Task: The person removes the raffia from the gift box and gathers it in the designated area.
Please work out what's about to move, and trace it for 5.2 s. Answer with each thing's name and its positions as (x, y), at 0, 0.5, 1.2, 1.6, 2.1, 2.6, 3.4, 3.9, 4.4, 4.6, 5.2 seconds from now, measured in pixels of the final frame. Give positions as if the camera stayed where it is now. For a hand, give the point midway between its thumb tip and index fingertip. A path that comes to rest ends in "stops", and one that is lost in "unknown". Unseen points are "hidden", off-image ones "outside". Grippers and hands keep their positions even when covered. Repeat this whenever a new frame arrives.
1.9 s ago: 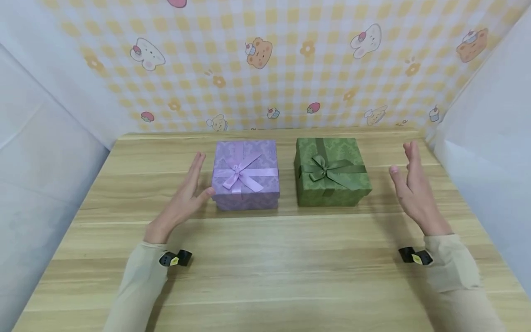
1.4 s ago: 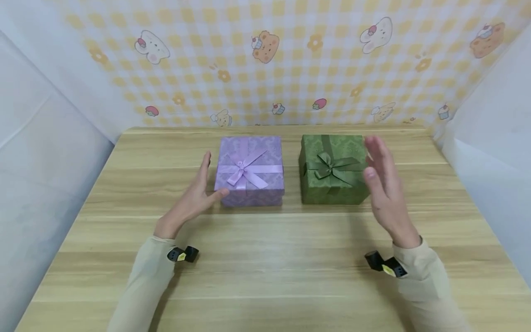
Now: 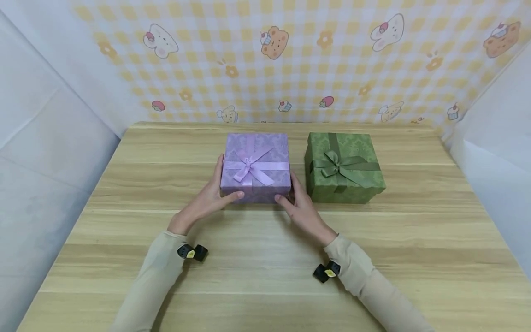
purple box lid with bow: (256, 161) (256, 161) (257, 161) (256, 160) (257, 160) (256, 159) (256, 158) (257, 156) (256, 153) (256, 152) (252, 146)
left hand: (228, 173) (232, 173) (232, 173) (231, 171) (232, 171) (231, 171) (230, 169) (228, 167) (229, 165) (229, 164) (218, 159)

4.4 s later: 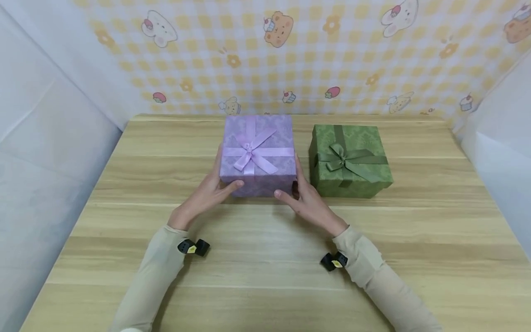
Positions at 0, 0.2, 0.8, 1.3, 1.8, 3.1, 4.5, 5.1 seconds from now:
purple box lid with bow: (258, 147) (258, 146) (253, 140) (249, 144) (256, 143) (269, 151) (249, 144) (198, 133)
left hand: (230, 159) (230, 159) (218, 154) (210, 177) (196, 160) (235, 165) (216, 165) (170, 154)
right hand: (284, 173) (284, 172) (290, 168) (296, 172) (305, 171) (305, 163) (300, 162) (293, 166)

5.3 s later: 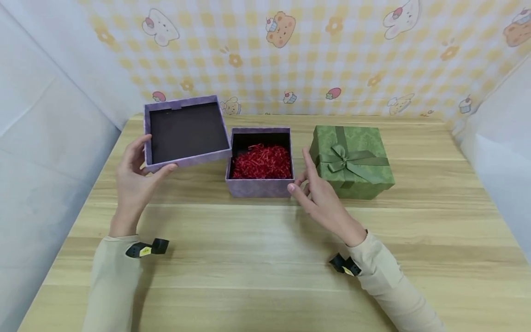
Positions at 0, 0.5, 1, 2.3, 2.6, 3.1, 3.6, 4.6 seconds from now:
purple box lid with bow: (187, 132) (184, 141) (186, 150) (191, 162) stops
red raffia bunch: (262, 162) (262, 162) (262, 162) (262, 162) (262, 162) (262, 162) (275, 164) (274, 168)
left hand: (157, 151) (154, 157) (158, 162) (160, 170) (153, 152) (253, 156) (274, 162) (275, 170)
right hand: (294, 167) (288, 171) (289, 170) (290, 169) (288, 165) (286, 163) (285, 164) (278, 141)

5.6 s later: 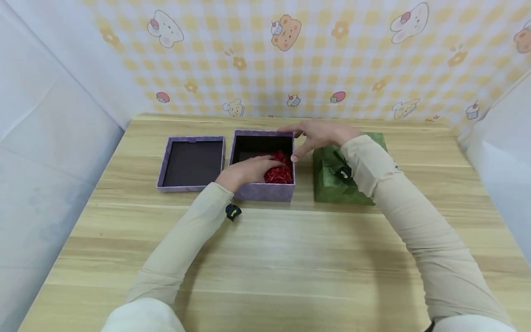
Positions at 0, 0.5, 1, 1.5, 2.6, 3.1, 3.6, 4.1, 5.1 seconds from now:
red raffia bunch: (278, 172) (276, 174) (274, 175) (275, 174) (276, 170) (273, 168) (271, 167) (267, 174) (269, 215)
left hand: (276, 175) (269, 173) (268, 173) (270, 171) (272, 162) (269, 159) (272, 155) (266, 162) (264, 205)

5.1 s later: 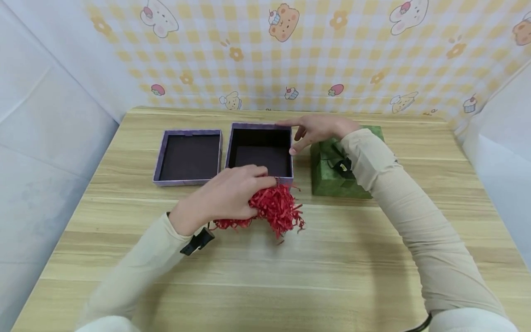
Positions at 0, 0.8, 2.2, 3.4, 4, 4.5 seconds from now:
red raffia bunch: (267, 208) (268, 229) (263, 229) (245, 220) stops
green box lid with bow: (339, 158) (339, 158) (339, 158) (339, 158) (361, 155) (361, 155)
left hand: (262, 199) (265, 221) (267, 221) (342, 161) (333, 160) (328, 163)
right hand: (279, 137) (279, 137) (286, 127) (400, 146) (376, 166) (366, 175)

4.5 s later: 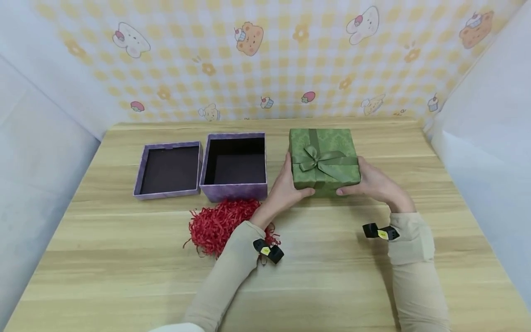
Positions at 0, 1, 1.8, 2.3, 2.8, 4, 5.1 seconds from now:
green box lid with bow: (324, 158) (322, 156) (322, 154) (323, 152) (323, 152) (324, 146) (334, 140)
right hand: (335, 176) (335, 172) (337, 170) (340, 169) (339, 169) (340, 159) (356, 157)

